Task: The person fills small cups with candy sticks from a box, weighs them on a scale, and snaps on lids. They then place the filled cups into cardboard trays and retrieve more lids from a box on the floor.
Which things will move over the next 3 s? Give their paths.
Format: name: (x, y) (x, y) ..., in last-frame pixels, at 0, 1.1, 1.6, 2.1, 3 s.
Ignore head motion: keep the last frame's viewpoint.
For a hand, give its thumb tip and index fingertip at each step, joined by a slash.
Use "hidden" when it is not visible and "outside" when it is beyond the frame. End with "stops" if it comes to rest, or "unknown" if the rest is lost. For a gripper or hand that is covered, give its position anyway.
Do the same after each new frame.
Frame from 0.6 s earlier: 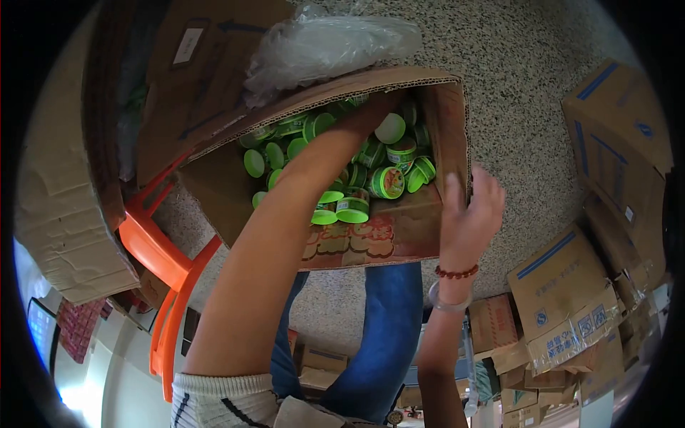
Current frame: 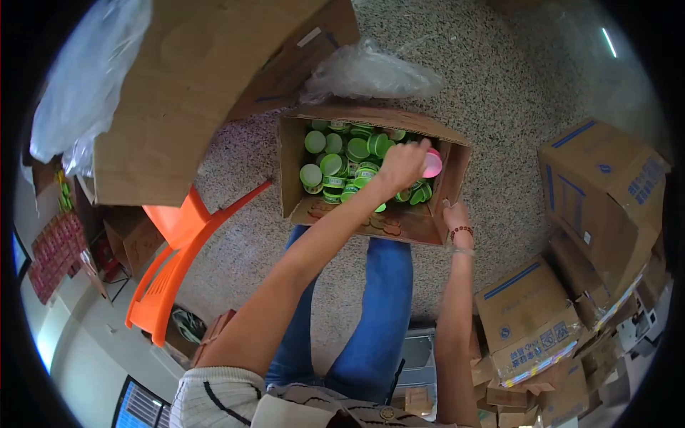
cardboard box of green cups: (371, 173) (315, 268) (229, 285) (187, 275) (187, 275)
pink cup: (430, 163) (315, 395) (311, 398) (263, 382) (80, 293)
left hand: (419, 162)/(419, 153) (313, 398)/(319, 395) (309, 401)/(314, 397) (261, 385)/(268, 383) (76, 293)/(77, 285)
right hand: (442, 200)/(449, 210) (319, 323)/(328, 321) (212, 323)/(213, 316) (170, 314)/(173, 311) (114, 274)/(117, 266)

